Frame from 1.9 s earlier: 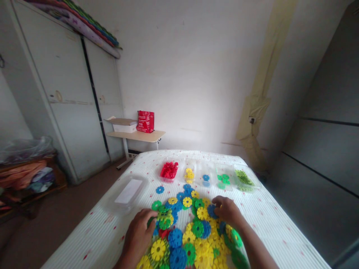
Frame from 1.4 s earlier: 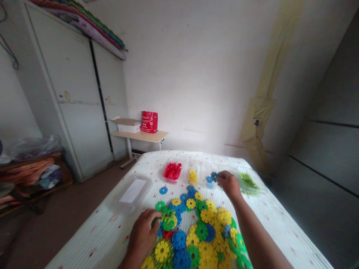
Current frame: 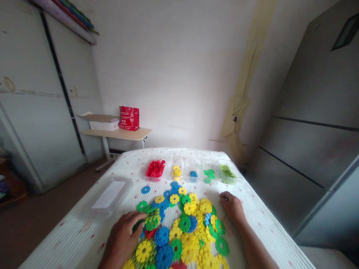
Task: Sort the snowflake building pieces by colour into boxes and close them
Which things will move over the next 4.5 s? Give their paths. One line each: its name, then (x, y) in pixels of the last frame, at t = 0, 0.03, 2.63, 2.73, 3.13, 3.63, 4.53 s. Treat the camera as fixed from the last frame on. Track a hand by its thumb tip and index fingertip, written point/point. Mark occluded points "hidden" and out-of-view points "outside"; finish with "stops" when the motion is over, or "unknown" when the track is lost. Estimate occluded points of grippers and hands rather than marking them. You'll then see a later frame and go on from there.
lime green building piece: (152, 217) (152, 217) (224, 163) (228, 161) (225, 166) hidden hidden
right hand: (223, 199)/(219, 198) (223, 200)/(219, 198) (228, 167)/(227, 171) (233, 164)/(232, 166) (227, 163)/(227, 166) (228, 165)/(226, 165) (217, 199)/(215, 200)

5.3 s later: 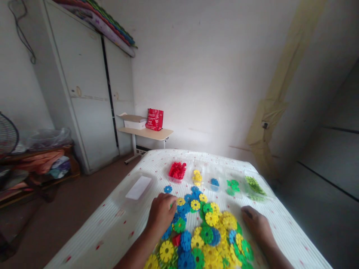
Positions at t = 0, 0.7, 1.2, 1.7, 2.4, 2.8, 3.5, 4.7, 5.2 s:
small yellow snowflake piece: (181, 201) (182, 196) hidden hidden (192, 214) (189, 216) (195, 171) stops
left hand: (174, 203)/(178, 201) (179, 195)/(181, 199) (193, 200)/(196, 200) (191, 206)/(196, 203) (186, 218)/(186, 216) (184, 220)/(183, 217) (171, 216)/(176, 209) (194, 208)/(197, 204) (193, 204)/(196, 202)
right hand: (243, 214)/(241, 214) (244, 215)/(241, 214) (244, 215)/(240, 214) (244, 215)/(240, 214) (244, 214)/(240, 214) (201, 215)/(197, 212) (204, 176)/(202, 174) (249, 214)/(245, 213) (249, 214)/(245, 213)

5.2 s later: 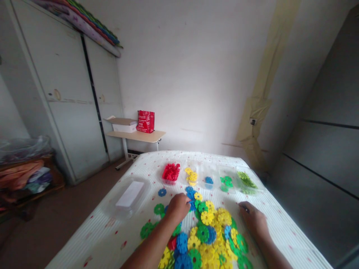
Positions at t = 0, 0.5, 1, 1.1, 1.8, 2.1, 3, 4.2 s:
small blue snowflake piece: hidden hidden (190, 200) (189, 202) (195, 218) (206, 212) (207, 192) (205, 175)
small blue snowflake piece: hidden hidden (187, 199) (185, 201) (188, 216) (185, 213) (179, 210) hidden
left hand: (188, 205)/(191, 203) (192, 204)/(192, 206) (183, 199)/(188, 193) (181, 201)/(186, 194) (184, 215)/(187, 207) (182, 212)/(183, 208) (174, 210)/(178, 206) (162, 213)/(167, 212)
right hand: (242, 208)/(239, 208) (242, 209)/(238, 208) (242, 209)/(238, 208) (243, 209)/(238, 208) (199, 219)/(199, 219) (208, 213)/(210, 213) (210, 194)/(209, 195) (212, 205)/(210, 198)

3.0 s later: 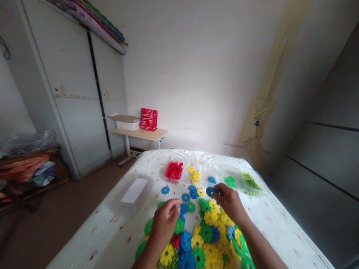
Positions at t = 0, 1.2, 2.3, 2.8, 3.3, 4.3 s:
small blue snowflake piece: (211, 192) (208, 175) stops
small yellow snowflake piece: (201, 192) (201, 192) (200, 195) (198, 184) hidden hidden
left hand: (178, 209)/(181, 204) (165, 211)/(171, 210) stops
right hand: (214, 194)/(213, 195) (215, 205)/(213, 198) (203, 195)/(203, 193) (202, 184)/(200, 183) (223, 195)/(220, 195) (235, 223)/(237, 222)

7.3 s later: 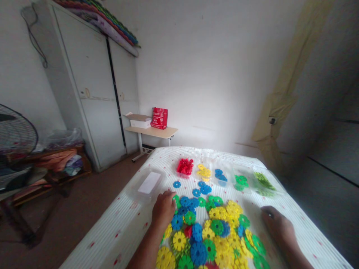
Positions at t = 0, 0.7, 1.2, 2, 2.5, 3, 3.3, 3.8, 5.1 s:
red square building piece: (211, 266) (211, 266) (211, 266) (211, 266) (211, 266) (211, 266) (211, 266) (218, 262) (188, 164)
left hand: (172, 201)/(176, 193) (171, 201)/(176, 195) (186, 238)/(187, 233) (209, 265)/outside outside/(216, 261) (204, 223)/(204, 231) (205, 228)/(207, 226) outside/(211, 257) (189, 162)/(188, 161)

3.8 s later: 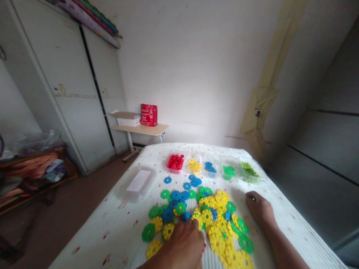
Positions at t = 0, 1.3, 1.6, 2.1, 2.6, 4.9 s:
red square building piece: (203, 247) (176, 159) (177, 160) hidden hidden hidden
red building piece: (178, 221) (178, 221) (178, 221) (178, 221) (190, 244) (176, 160)
left hand: (198, 257)/(201, 244) (178, 157)/(177, 157) (179, 153)/(177, 151) outside/(204, 266) (189, 249)/(189, 246) (179, 166)/(178, 162)

